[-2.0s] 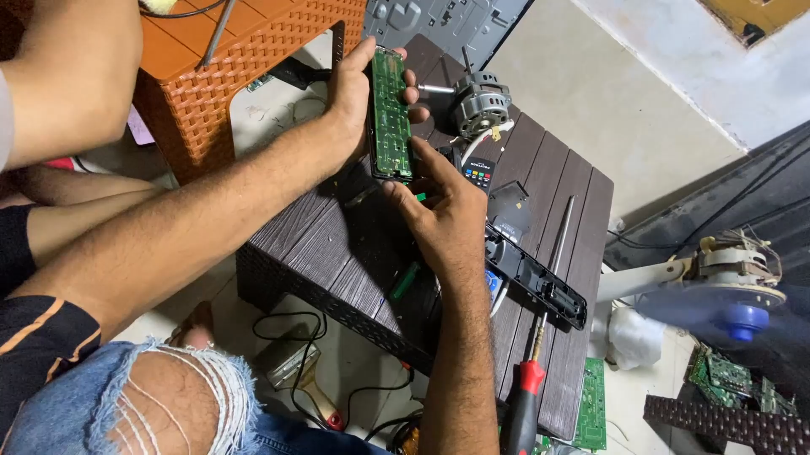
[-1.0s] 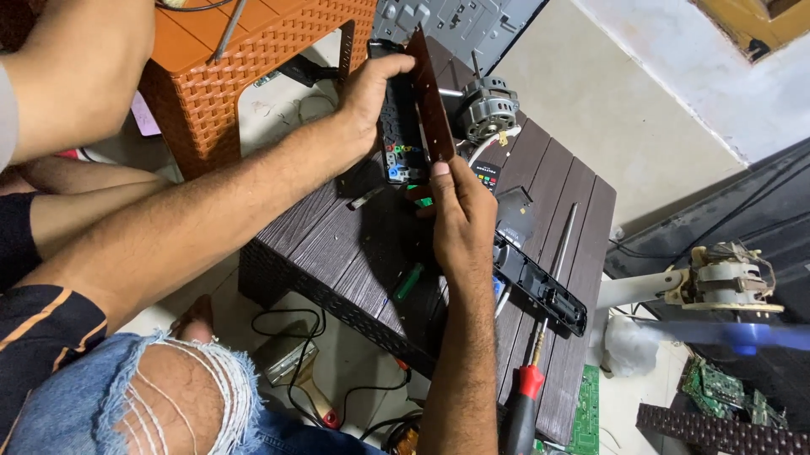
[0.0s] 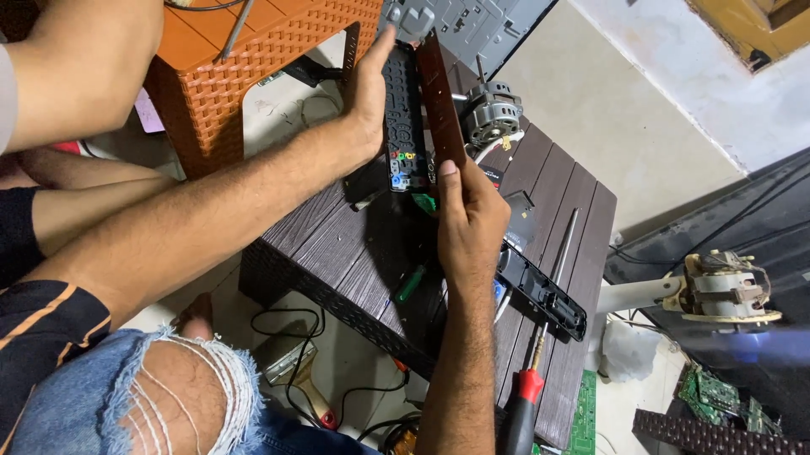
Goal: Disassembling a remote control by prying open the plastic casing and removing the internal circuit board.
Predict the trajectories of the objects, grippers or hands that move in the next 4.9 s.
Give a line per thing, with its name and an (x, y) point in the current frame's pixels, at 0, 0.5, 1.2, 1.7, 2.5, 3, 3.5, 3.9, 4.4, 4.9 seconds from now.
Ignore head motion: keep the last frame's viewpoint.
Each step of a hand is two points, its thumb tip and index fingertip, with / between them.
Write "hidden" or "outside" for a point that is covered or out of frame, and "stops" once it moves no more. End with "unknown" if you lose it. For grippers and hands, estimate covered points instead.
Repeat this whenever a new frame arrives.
long green and brown circuit board: (440, 104) (418, 110) (411, 118) (410, 124) (405, 124) (400, 127) (407, 131) (401, 130) stops
left hand: (388, 38)/(391, 33) (374, 32)/(427, 38) (393, 29)/(437, 49) (404, 33)/(434, 48) (409, 51)/(418, 43) (411, 56)/(426, 48) (390, 40)/(428, 54) (391, 39)/(432, 52) (392, 37)/(431, 53) (392, 39)/(428, 59)
right hand: (448, 167)/(443, 161) (415, 189)/(420, 153) (408, 198)/(400, 166) (406, 199)/(393, 173) (435, 150)/(432, 158) (407, 163)/(417, 166) (423, 162)/(423, 168) (417, 162)/(417, 168) (412, 168)/(418, 177) (409, 170)/(418, 171)

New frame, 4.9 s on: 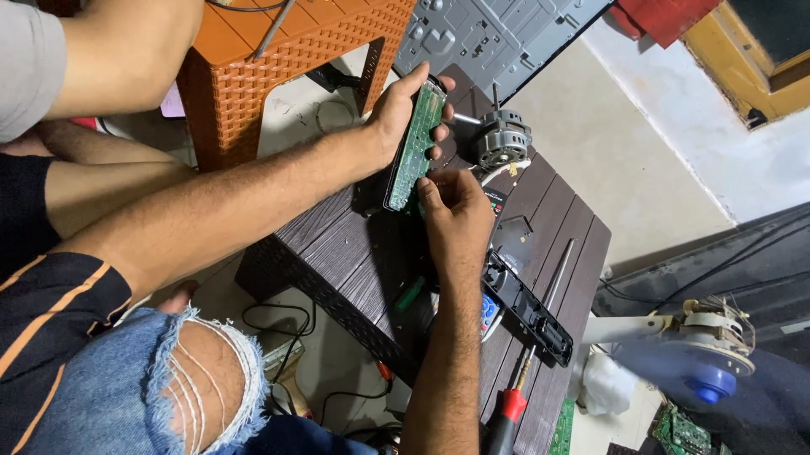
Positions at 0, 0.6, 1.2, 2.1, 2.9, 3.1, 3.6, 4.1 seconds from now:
left hand: (421, 62)/(451, 84) (411, 58)/(443, 77) (415, 56)/(444, 80) (425, 59)/(450, 82) (421, 60)/(445, 86) (425, 67)/(449, 91) (442, 78)/(460, 93) (444, 77)/(462, 98)
right hand: (423, 186)/(431, 188) (387, 207)/(424, 168) (387, 204)/(424, 169) (383, 202)/(423, 176) (395, 225)/(434, 190) (301, 371)/(313, 327) (231, 407)/(228, 394) (231, 397)/(234, 388)

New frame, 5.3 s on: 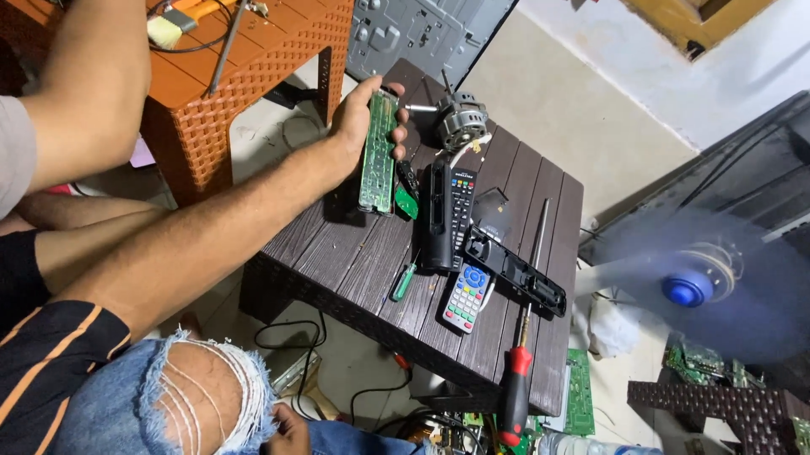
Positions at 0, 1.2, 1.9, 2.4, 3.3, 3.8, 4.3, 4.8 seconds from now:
left hand: (377, 77)/(399, 89) (364, 70)/(393, 81) (365, 66)/(401, 77) (363, 60)/(403, 76) (395, 87)/(414, 68) (404, 92)/(427, 73) (412, 85)/(437, 99) (414, 90)/(421, 102)
right hand: (263, 424)/(262, 419) (362, 213)/(400, 196) (361, 218)/(407, 190) (352, 216)/(393, 190) (367, 219)/(393, 191) (380, 217)/(404, 196) (384, 218)/(403, 205) (377, 219)/(396, 207)

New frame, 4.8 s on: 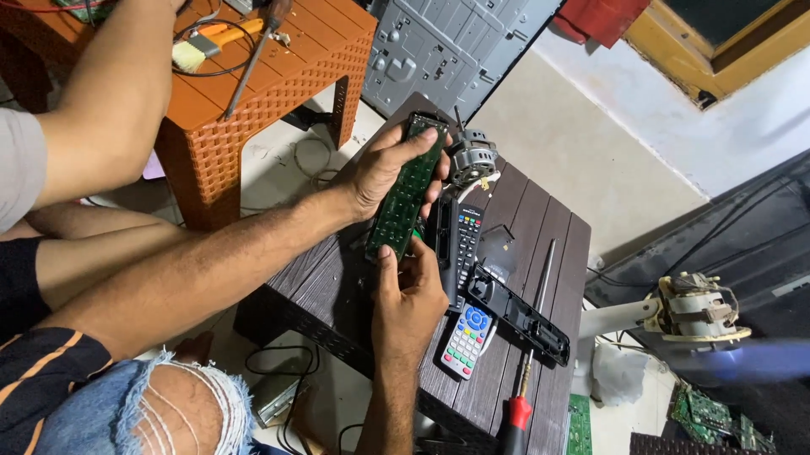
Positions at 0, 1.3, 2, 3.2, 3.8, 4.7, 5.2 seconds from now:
black remote casing with rubber keypad: (405, 188) (405, 190) (420, 188) (411, 223) (400, 234) (420, 218) (408, 216)
long green and brown circuit board: (406, 190) (406, 190) (426, 179) (424, 206) (409, 229) (454, 246) (464, 276)
left hand: (434, 128)/(440, 139) (441, 136)/(443, 141) (465, 144)/(459, 143) (419, 136)/(451, 186) (416, 156)/(448, 191) (455, 160)/(458, 183) (427, 152)/(447, 174)
right hand: (387, 250)/(407, 239) (397, 249)/(405, 244) (415, 257)/(415, 239) (362, 365)/(418, 310) (350, 353)/(398, 315) (434, 315)/(434, 297) (455, 328)/(453, 311)

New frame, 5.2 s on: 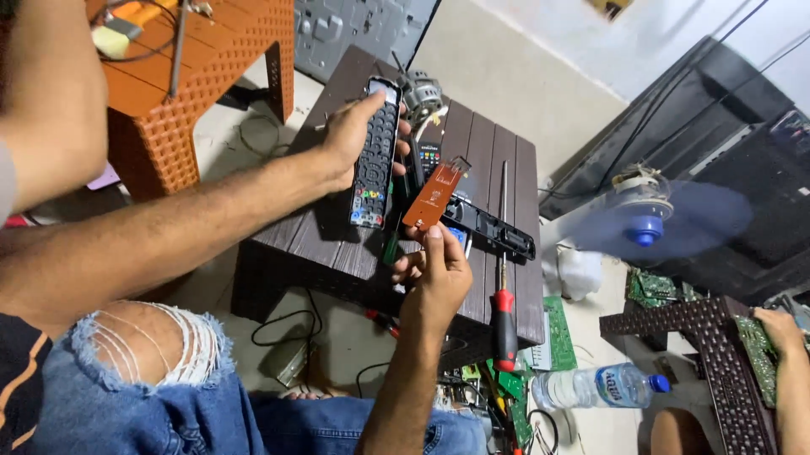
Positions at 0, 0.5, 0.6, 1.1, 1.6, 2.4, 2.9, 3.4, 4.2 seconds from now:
black remote casing with rubber keypad: (376, 154) (360, 171) (361, 175) (362, 163) (369, 167) (357, 180) (380, 170) (383, 180) (378, 187)
left hand: (379, 91)/(400, 109) (374, 152)/(382, 136) (375, 161)/(382, 134) (376, 136)/(390, 121) (386, 145)/(389, 133) (357, 115)/(395, 146) (377, 104)/(414, 132) (381, 115)/(418, 146) (375, 125)/(416, 151)
right hand: (438, 230)/(433, 221) (412, 330)/(412, 301) (339, 397)/(336, 380) (330, 445)/(333, 420) unknown

